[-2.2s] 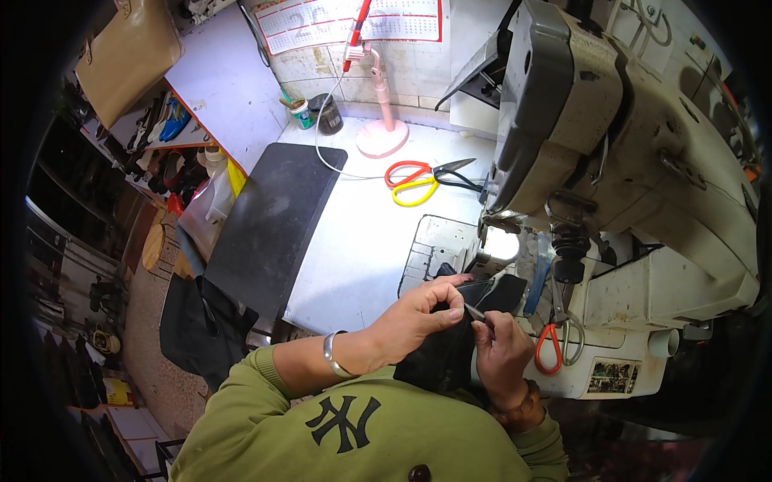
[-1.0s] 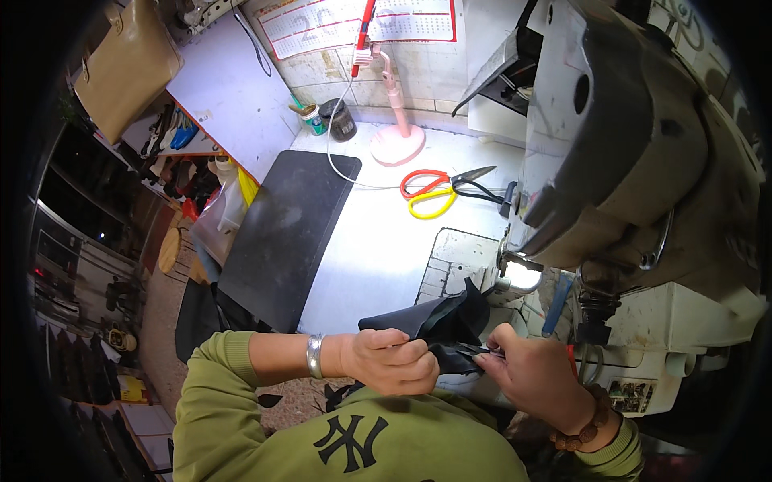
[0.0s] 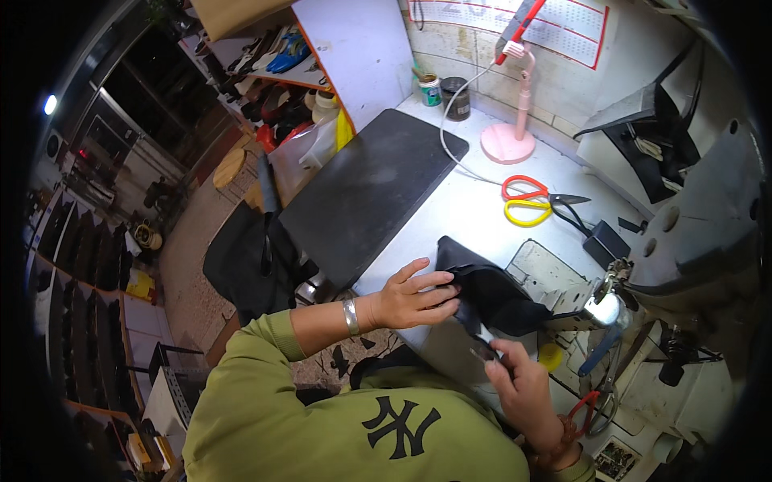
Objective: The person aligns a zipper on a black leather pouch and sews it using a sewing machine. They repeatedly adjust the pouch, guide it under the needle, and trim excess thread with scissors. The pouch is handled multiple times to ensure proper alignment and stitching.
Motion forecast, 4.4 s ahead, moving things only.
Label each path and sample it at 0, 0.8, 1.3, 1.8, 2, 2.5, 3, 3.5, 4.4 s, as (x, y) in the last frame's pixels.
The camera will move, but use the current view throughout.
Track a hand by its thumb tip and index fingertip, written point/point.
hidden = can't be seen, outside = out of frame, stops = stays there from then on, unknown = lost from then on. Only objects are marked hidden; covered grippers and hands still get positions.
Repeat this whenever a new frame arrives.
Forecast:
black leather zippered pouch: (485, 295) (471, 332) (476, 342) (490, 342) (499, 347) (488, 344) (446, 294) (459, 292) (460, 290)
small thread snips: (486, 349) (516, 318) (501, 356) (526, 367) (515, 373) (573, 376) (565, 373) (500, 342) (480, 307)
left hand: (443, 304)/(446, 303) (441, 356)/(447, 361) (441, 360)/(448, 369) (458, 363)/(465, 362) (477, 374)/(486, 355) (490, 327)/(490, 326) (417, 261)/(422, 249) (387, 248)/(397, 259) (458, 259)/(453, 259)
right hand: (487, 365)/(493, 349) (521, 323)/(508, 307) (484, 367)/(495, 348) (509, 367)/(515, 360) (515, 372)/(514, 365) (564, 370)/(574, 357) (562, 375)/(574, 365) (494, 346)/(510, 331) (479, 316)/(491, 307)

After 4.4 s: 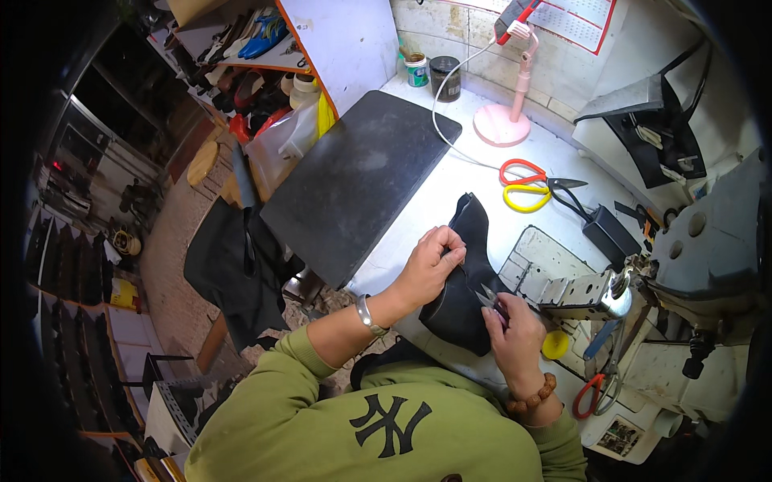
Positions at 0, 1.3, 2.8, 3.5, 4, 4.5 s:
black leather zippered pouch: (466, 283) (466, 285) (488, 266) (489, 267) (487, 273) (488, 275)
small thread snips: (493, 304) (542, 357) (573, 358) stops
left hand: (462, 251)/(456, 250) (438, 218)/(431, 225) (464, 320)/(467, 289) (463, 301)/(463, 295) (468, 322)/(472, 312) (471, 288)/(470, 279)
right hand: (487, 310)/(499, 299) (537, 362)/(547, 351) (495, 287)/(492, 285) (480, 293)/(471, 289) (494, 298)/(480, 305) (479, 303)/(472, 293)

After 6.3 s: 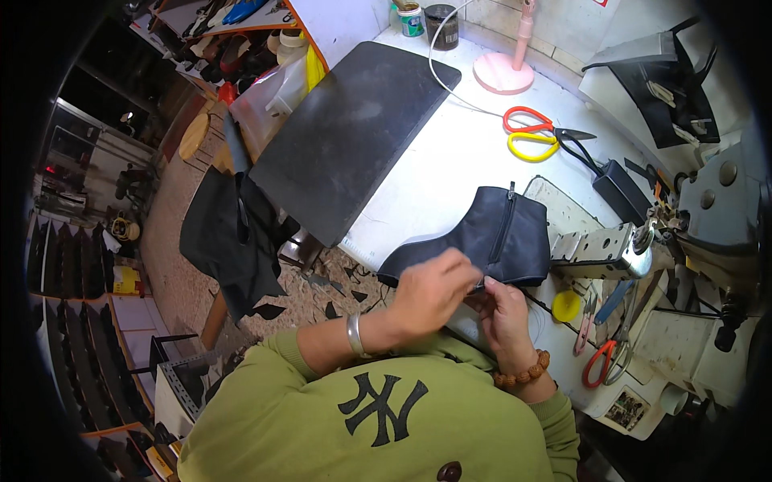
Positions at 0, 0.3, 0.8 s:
left hand: (468, 290)/(475, 278) (476, 263)/(479, 251) (478, 261)/(479, 255)
right hand: (489, 279)/(475, 282) (485, 273)/(481, 258) (481, 272)/(481, 251)

